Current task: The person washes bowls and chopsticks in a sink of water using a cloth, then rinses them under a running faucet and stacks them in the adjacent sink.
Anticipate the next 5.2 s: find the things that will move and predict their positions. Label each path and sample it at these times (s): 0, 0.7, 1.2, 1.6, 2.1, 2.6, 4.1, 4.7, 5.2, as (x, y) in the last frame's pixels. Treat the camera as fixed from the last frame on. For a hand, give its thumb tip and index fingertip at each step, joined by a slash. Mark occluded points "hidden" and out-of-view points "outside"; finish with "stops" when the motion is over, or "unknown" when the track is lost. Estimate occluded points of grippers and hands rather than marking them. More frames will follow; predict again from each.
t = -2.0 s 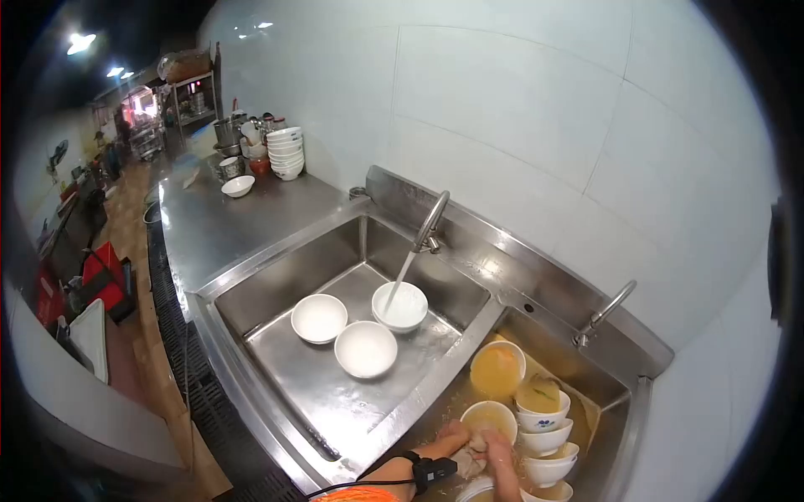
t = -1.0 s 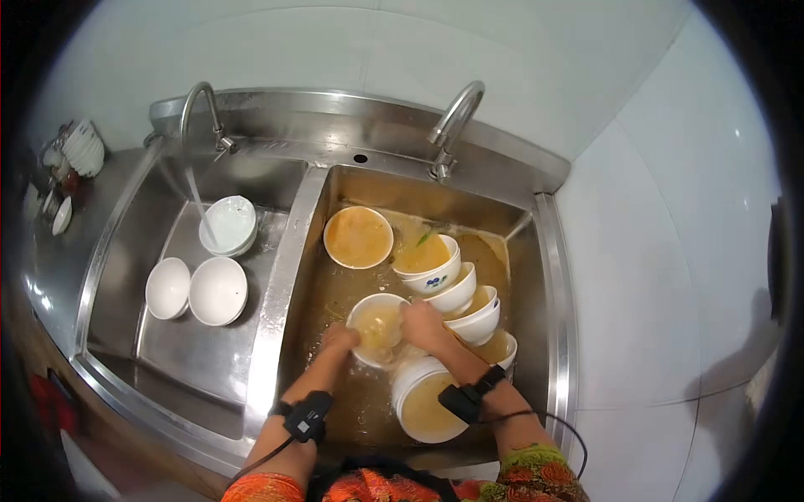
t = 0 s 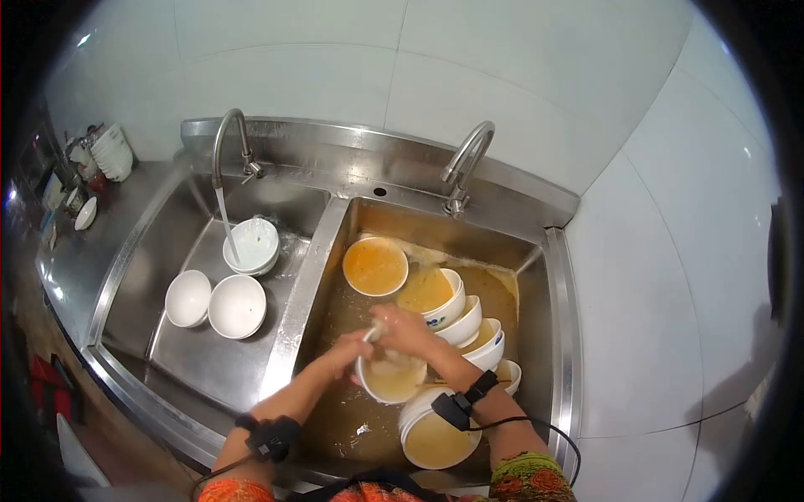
beige dishcloth: (391, 355) (398, 343) (394, 346) (385, 369) hidden hidden (349, 342) (401, 362) (380, 333)
white ceramic bowl: (391, 365) (381, 331) (377, 349) (368, 347) (375, 351) (379, 348) (365, 383) (360, 358) (354, 357)
left hand: (369, 356)/(381, 338) (356, 327)/(360, 302) (362, 339)/(369, 314) (366, 345)/(351, 324) (339, 330)/(351, 339) (344, 327)/(363, 327) (348, 358)/(353, 352) (343, 344)/(347, 343) (340, 343)/(342, 342)
right hand: (383, 341)/(373, 310) (407, 328)/(406, 318) (394, 329)/(405, 321) (378, 348)/(391, 347) (371, 346)/(378, 336) (412, 316)/(397, 320) (360, 355)/(367, 340) (411, 368)/(414, 364) (382, 336)/(392, 334)

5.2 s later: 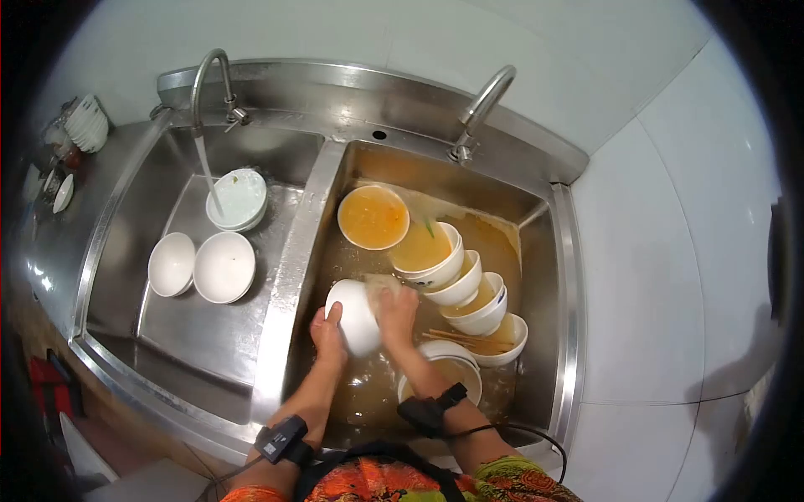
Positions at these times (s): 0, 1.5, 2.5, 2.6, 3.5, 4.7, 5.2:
beige dishcloth: (382, 290) (393, 326) (482, 375) (479, 378) (471, 382) (416, 330) (406, 370)
white ceramic bowl: (354, 316) (273, 225) (233, 195) stops
white ceramic bowl: (442, 380) (442, 380) (442, 380) (441, 390) (380, 298) (410, 328) (410, 336)
white ceramic bowl: hidden hidden (447, 383) (447, 384) (387, 296) (358, 291) (358, 291)
white ceramic bowl: hidden hidden (446, 379) (445, 380) (390, 293) (362, 288) hidden
left hand: (339, 302)/(340, 301) (225, 220)/(235, 211) (425, 349)/(429, 321) (433, 365)/(436, 335) (363, 268)/(376, 251) (382, 336)/(383, 333) (395, 330)/(390, 328)
right hand: (385, 293)/(394, 290) (396, 338)/(396, 332) (498, 375)/(495, 377) (488, 384)/(493, 386) (472, 368)/(477, 367) (408, 358)/(405, 339) (397, 368)/(391, 357)

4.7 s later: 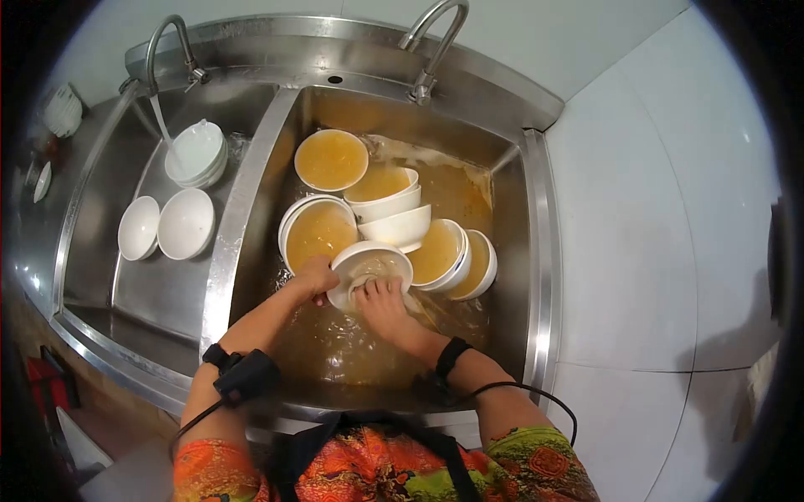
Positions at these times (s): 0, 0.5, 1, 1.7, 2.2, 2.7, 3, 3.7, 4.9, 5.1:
beige dishcloth: (374, 276) (358, 317) (361, 273) (381, 250) (376, 314) (388, 276) (377, 299) (361, 285) (397, 327) (341, 298)
white ceramic bowl: (371, 276) (369, 284) (370, 287) (373, 308) (367, 289) (367, 318) (361, 317) (379, 296) (332, 317) (322, 301)
left hand: (334, 281)/(337, 279) (348, 275)/(345, 274) (355, 290)/(352, 265) (344, 304)/(359, 283) (338, 292)/(352, 255) (364, 310)/(372, 283) (353, 303)/(368, 282) (376, 287)/(354, 276) (309, 303)/(317, 297) (320, 303)/(328, 296)
right hand: (367, 307)/(362, 286) (347, 314)/(343, 303) (367, 284)/(370, 271) (387, 271)/(386, 243) (387, 318)/(386, 321) (380, 300)/(383, 288) (379, 302)/(387, 280) (362, 285)/(346, 293) (391, 329)/(382, 322) (343, 330)/(337, 304)

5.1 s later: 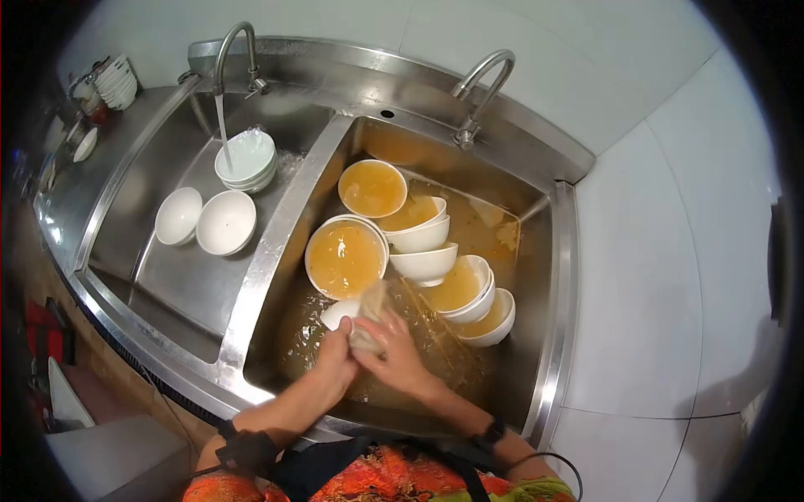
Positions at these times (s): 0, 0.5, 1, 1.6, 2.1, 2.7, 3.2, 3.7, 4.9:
beige dishcloth: (371, 316) (393, 305) (387, 300) (413, 314) (407, 293) (425, 302) (443, 301) (423, 308) (421, 344)
white ceramic bowl: (347, 320) (364, 325) (372, 346) (349, 280) (366, 308) (348, 254) (383, 308) (383, 335) (408, 322)
left hand: (347, 320)/(355, 315) (363, 323)/(364, 310) (374, 353)/(386, 336) (317, 275)/(330, 264) (350, 293)/(360, 282) (344, 320)/(348, 306) (355, 285)/(349, 254) (379, 318)/(378, 301) (386, 325)/(412, 303)
right hand: (367, 346)/(365, 321) (395, 323)/(385, 312) (407, 292)/(401, 280) (412, 334)/(409, 307) (404, 288)/(399, 272) (433, 295)/(423, 281) (428, 312)/(426, 292) (409, 333)/(413, 315) (389, 363)/(385, 348)

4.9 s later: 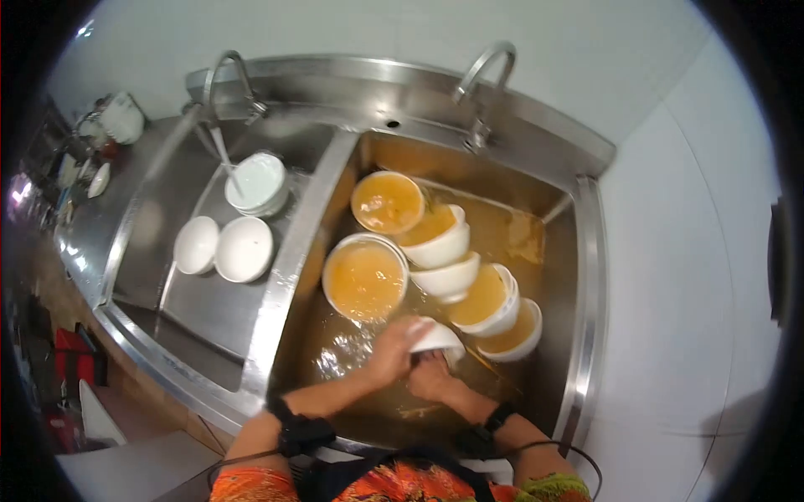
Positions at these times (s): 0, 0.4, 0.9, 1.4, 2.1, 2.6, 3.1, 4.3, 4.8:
beige dishcloth: (446, 359) (445, 385) (410, 361) (403, 314) (397, 352) (392, 384) (411, 340) (422, 305) (420, 317)
white ceramic bowl: (431, 339) (379, 266) (235, 185) (251, 177) stops
white ceramic bowl: (366, 279) (366, 279) (366, 279) (366, 279) (393, 323) (393, 328) (398, 329) (405, 294) (373, 341)
left hand: (406, 346)/(432, 323) (330, 260)/(349, 240) (226, 201)/(229, 202) (352, 274)/(359, 270) (364, 300)/(364, 305) (388, 336)/(364, 312) (386, 322)/(390, 332) (377, 334)/(374, 290) (326, 314)/(347, 310)
right hand: (414, 381)/(410, 365) (427, 414)/(417, 402) (408, 355)/(407, 344) (357, 313)/(354, 291) (388, 361)/(386, 343) (384, 368)/(376, 357) (378, 339)/(377, 323) (425, 318)/(413, 316) (419, 364)/(420, 329)

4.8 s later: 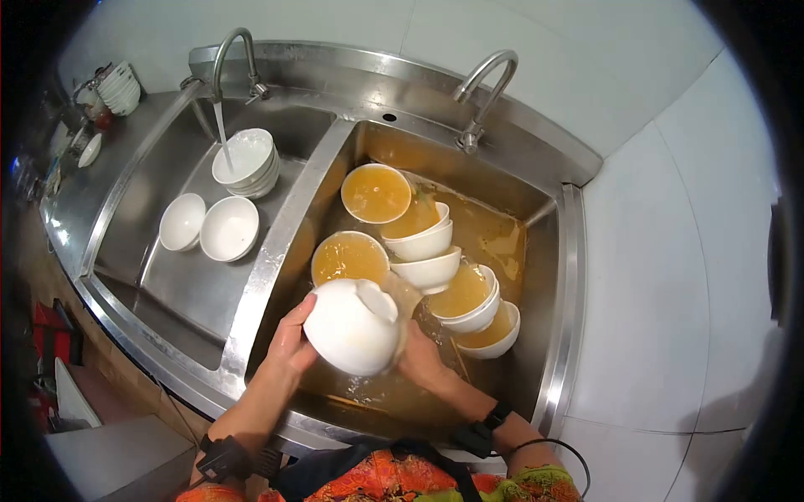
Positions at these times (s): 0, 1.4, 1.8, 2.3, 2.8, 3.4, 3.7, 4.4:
beige dishcloth: (402, 305) (414, 330) (394, 298) (382, 301) (422, 345) (380, 371) (416, 369) (371, 258)
white ceramic bowl: (354, 326) (365, 344) (389, 359) (387, 365) (352, 330) (319, 258) (246, 149) (237, 150)
left hand: (312, 294)/(332, 292) (365, 354)/(372, 325) (370, 392)/(389, 366) (386, 359)/(391, 342) (343, 321)/(340, 305) (262, 257)/(274, 227) (243, 148)/(242, 138) (376, 264)/(368, 243)
right hand: (399, 352)/(401, 317) (424, 334)/(411, 336) (393, 305)/(378, 316) (377, 309)/(378, 305) (428, 338)/(418, 328) (384, 351)/(372, 346) (412, 356)/(408, 356) (358, 282)/(373, 252)

